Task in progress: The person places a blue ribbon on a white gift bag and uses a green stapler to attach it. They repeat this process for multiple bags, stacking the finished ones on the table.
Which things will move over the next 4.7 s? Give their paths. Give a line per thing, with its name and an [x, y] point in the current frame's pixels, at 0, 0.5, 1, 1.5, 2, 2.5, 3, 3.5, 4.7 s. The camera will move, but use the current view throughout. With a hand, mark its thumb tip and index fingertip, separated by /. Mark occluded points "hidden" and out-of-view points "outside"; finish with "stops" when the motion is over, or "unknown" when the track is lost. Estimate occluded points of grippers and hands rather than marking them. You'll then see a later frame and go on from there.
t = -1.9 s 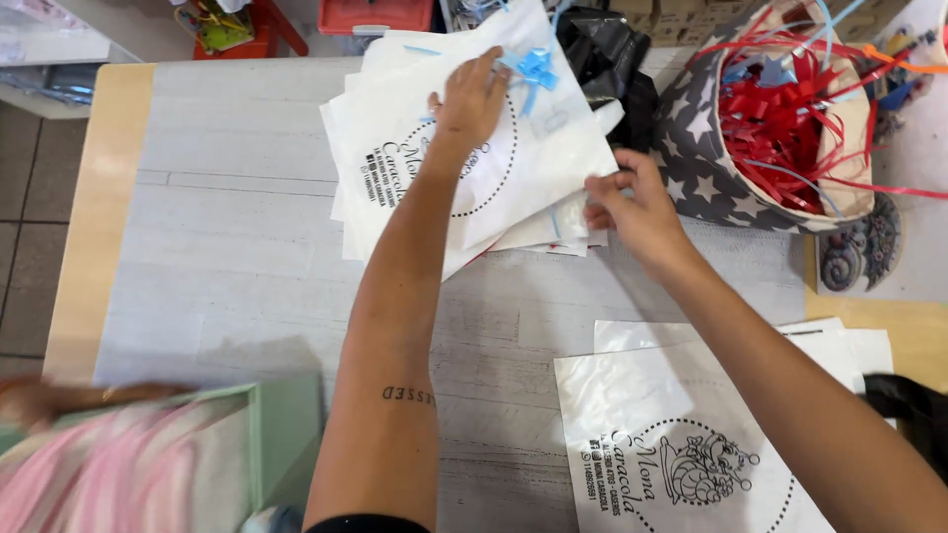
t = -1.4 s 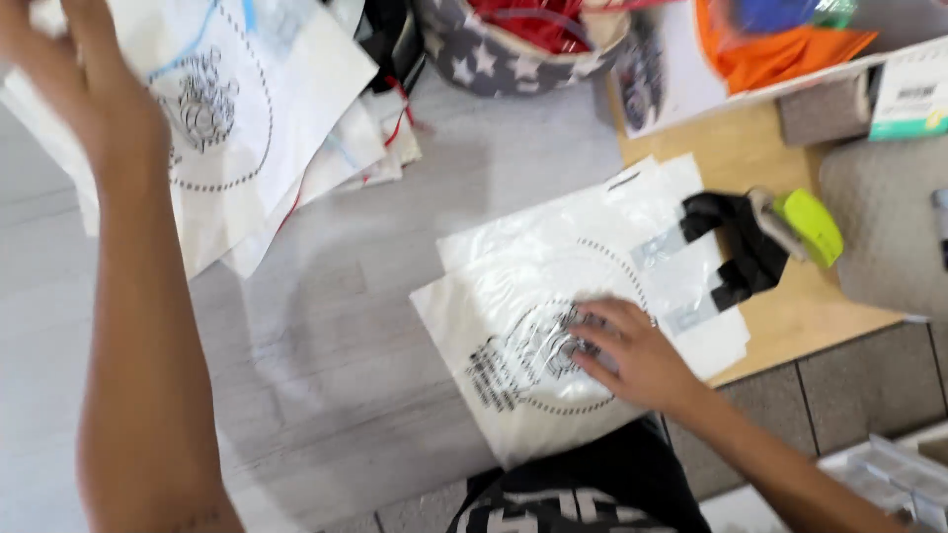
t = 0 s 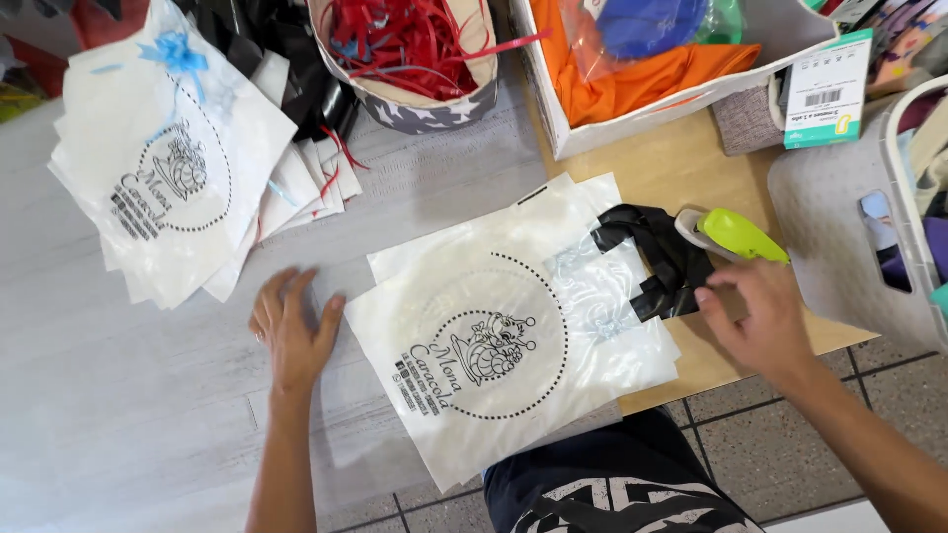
left hand: [342, 301]/[321, 274] [335, 306]/[318, 288] [337, 304]/[320, 288] [316, 299]/[320, 288] [390, 91]/[399, 73] outside outside outside [521, 237]/[525, 225]
right hand: [699, 300]/[707, 288] [674, 315]/[691, 319] [672, 310]/[691, 315] [826, 379]/[820, 363] [669, 337]/[686, 356] [667, 348]/[692, 363] [662, 344]/[689, 358] [659, 342]/[684, 356] [667, 311]/[642, 310]

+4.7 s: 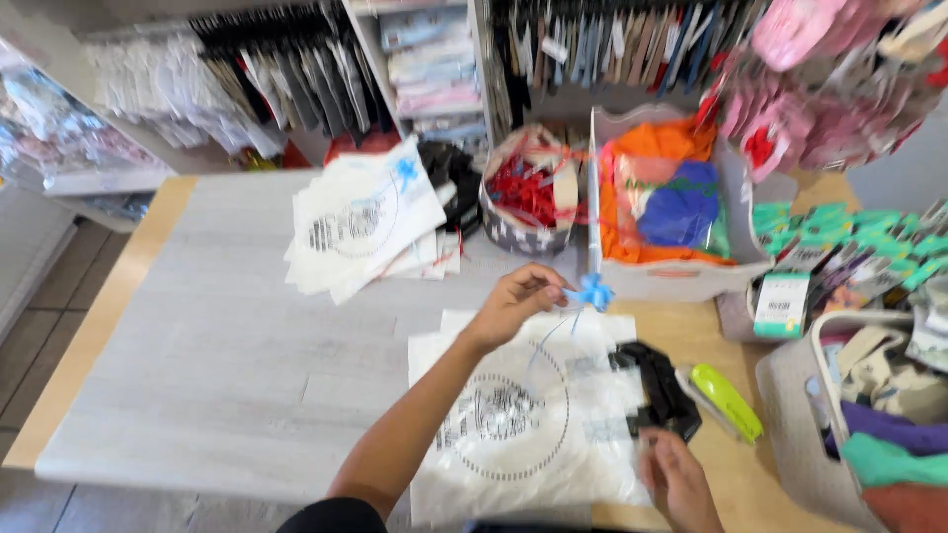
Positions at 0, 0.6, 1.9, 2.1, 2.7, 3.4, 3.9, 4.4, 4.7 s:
white gift bag with black handles: [515, 415] [515, 415] [515, 415] [515, 415] [512, 385] stops
blue ribbon bow: [594, 292] [637, 353] [550, 385] stops
green stapler: [724, 403] [724, 403] [714, 401] [707, 401] [698, 423] [654, 429] [663, 430] [651, 420] [638, 416]
left hand: [555, 290]/[559, 286] [586, 402]/[585, 366] [574, 396]/[553, 380] [612, 445]/[608, 411] [597, 444]/[594, 442] [622, 448]/[595, 438] [602, 431]/[597, 434] stops
right hand: [657, 445]/[637, 442] [654, 401]/[654, 387] [719, 416]/[721, 391] [716, 414]/[713, 395] [707, 441]/[709, 418] [660, 446]/[655, 419] [670, 447]/[666, 420] [659, 439]/[652, 414] [650, 438]/[639, 413]

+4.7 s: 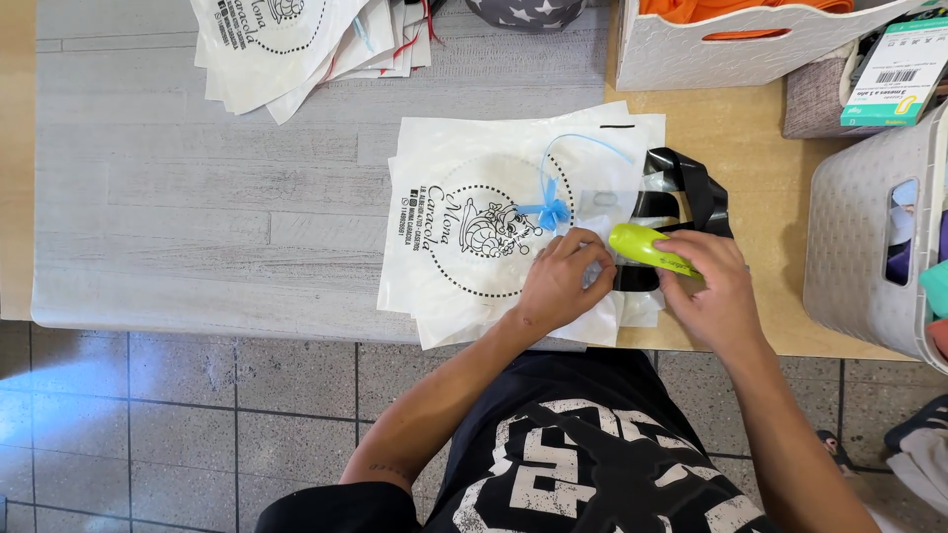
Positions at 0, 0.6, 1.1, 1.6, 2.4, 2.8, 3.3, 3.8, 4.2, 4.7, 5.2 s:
white gift bag with black handles: [507, 222] [492, 229] stops
blue ribbon bow: [552, 212] [552, 212] [552, 212] [539, 218] [524, 220] [524, 220] [538, 224] [568, 147] [741, 199] [577, 161] [503, 193]
green stapler: [653, 249] [649, 240] [637, 239] [623, 240] [614, 246] [614, 246] [612, 246] [605, 251] [605, 251] [605, 251] [598, 237]
left hand: [610, 271]/[606, 267] [583, 258]/[581, 245] [596, 246]/[587, 198] [535, 238]/[527, 187] [646, 313]/[624, 316] [613, 297]/[599, 305] [534, 238]/[536, 216] [569, 175]/[579, 138] [710, 212]/[735, 162] [581, 182]/[569, 168] [503, 208]/[500, 194]
right hand: [664, 271]/[656, 245] [661, 258]/[654, 235] [648, 251]/[641, 230] [638, 256]/[629, 233] [618, 411]/[624, 389] [604, 372]/[617, 372] [599, 266]/[629, 215] [621, 287]/[643, 252] [748, 225]/[770, 196] [703, 183]/[709, 162] [600, 257]/[615, 219]

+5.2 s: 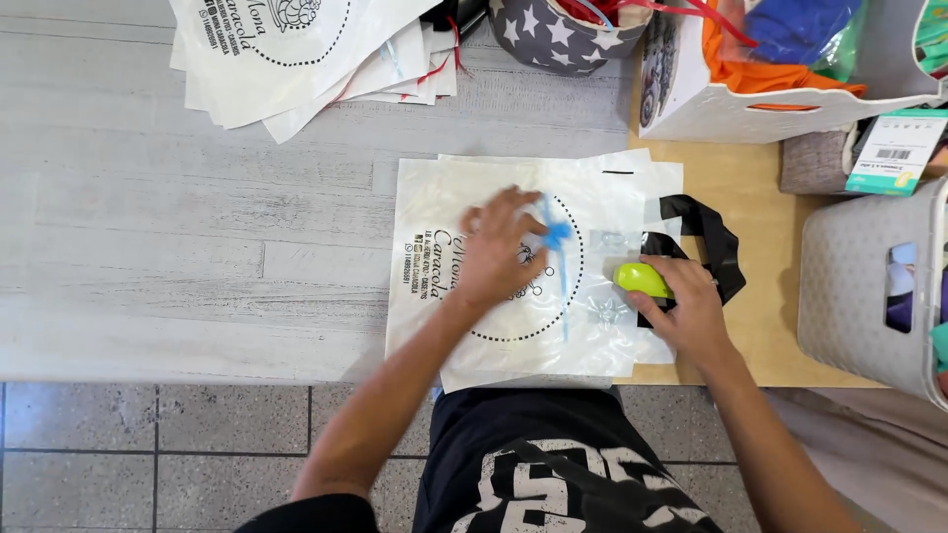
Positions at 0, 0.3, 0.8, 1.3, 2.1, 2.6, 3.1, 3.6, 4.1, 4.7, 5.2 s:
blue ribbon bow: [555, 234] [574, 239] [611, 250] [620, 247] [605, 243] [608, 241] [614, 259] [609, 263] [606, 264] [630, 266] [637, 269]
green stapler: [644, 280] [643, 280] [645, 284] [644, 288] [645, 292] [642, 293] [637, 293] [627, 293] [620, 295] [616, 328] [616, 328]
left hand: [538, 244]/[540, 231] [554, 248]/[558, 240] [599, 260]/[610, 231] [598, 254]/[610, 218] [606, 260]/[604, 231] [595, 259]/[611, 228] [602, 276]/[622, 246] [611, 285]/[612, 253] [616, 278]/[608, 252] [622, 287]/[619, 264] [599, 278]/[591, 232]
right hand: [628, 294]/[640, 258] [625, 292]/[640, 257] [625, 290]/[642, 258] [626, 291]/[643, 257] [628, 290]/[644, 257] [628, 289]/[644, 256] [627, 287]/[644, 255] [630, 287]/[646, 256] [634, 285]/[646, 254] [661, 258]/[646, 234] [658, 242]/[660, 245]

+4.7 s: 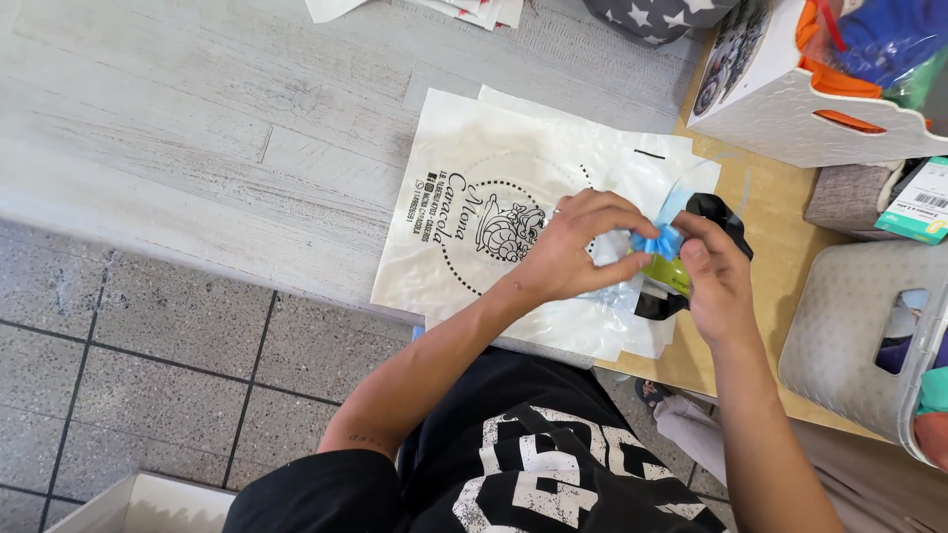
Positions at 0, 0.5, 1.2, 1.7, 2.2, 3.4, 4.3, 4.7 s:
blue ribbon bow: [659, 241] [668, 244] [689, 242] [678, 243] [677, 231] [664, 236] [619, 225] [620, 217]
left hand: [649, 257]/[654, 232] [633, 239]/[635, 192] [635, 226]/[632, 217] [658, 274]/[665, 248] [647, 252]/[649, 246] [634, 241]/[635, 238] [599, 212]/[601, 187] [613, 238]/[633, 210]
right hand: [689, 244]/[677, 219] [691, 226]/[692, 229] [723, 229]/[720, 228] [717, 236]/[725, 238] [746, 200]/[700, 197] [789, 209]/[787, 192] [651, 244]/[649, 206] [643, 279]/[656, 239]

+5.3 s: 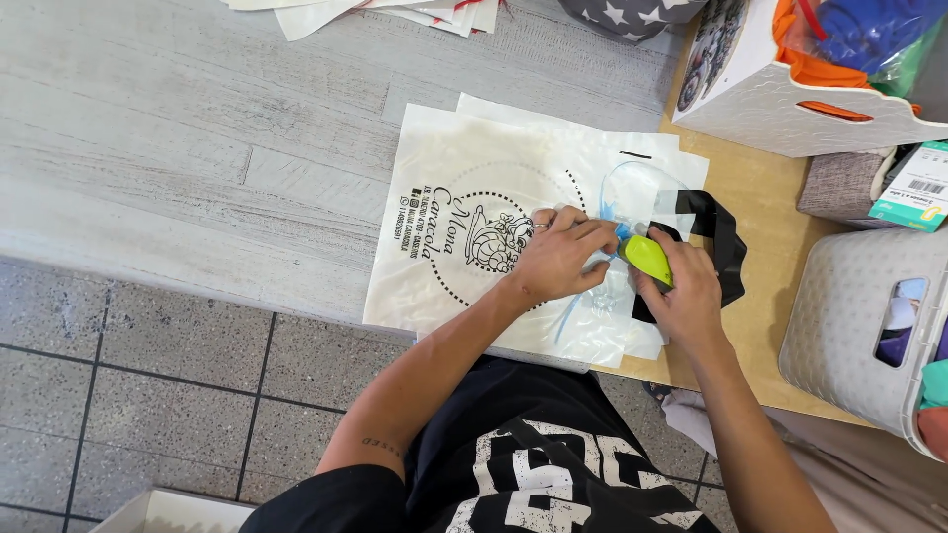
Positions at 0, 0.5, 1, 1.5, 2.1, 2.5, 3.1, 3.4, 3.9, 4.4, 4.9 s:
blue ribbon bow: [616, 234] [620, 231] [620, 229] [617, 234] [594, 237] [592, 210] [637, 238] [643, 237] [632, 238] [636, 245] [642, 256]
green stapler: [649, 261] [651, 257] [654, 253] [649, 255] [650, 262] [661, 273] [671, 276] [677, 279] [693, 284] stops
left hand: [605, 265]/[605, 250] [606, 259]/[610, 246] [605, 258]/[616, 236] [605, 260]/[620, 231] [608, 256]/[614, 216] [609, 221]/[609, 198] [649, 242]/[630, 218] [653, 267]/[644, 215] [644, 240]/[638, 221] [648, 244]/[640, 226] [651, 248]/[648, 233]
right hand: [635, 270]/[653, 231] [638, 265]/[657, 227] [640, 264]/[660, 226] [639, 267]/[659, 228] [632, 270]/[657, 226] [642, 270]/[670, 227] [636, 257]/[633, 250] [649, 263]/[646, 254] [662, 266]/[643, 256] [640, 267]/[631, 269] [620, 266]/[622, 266]

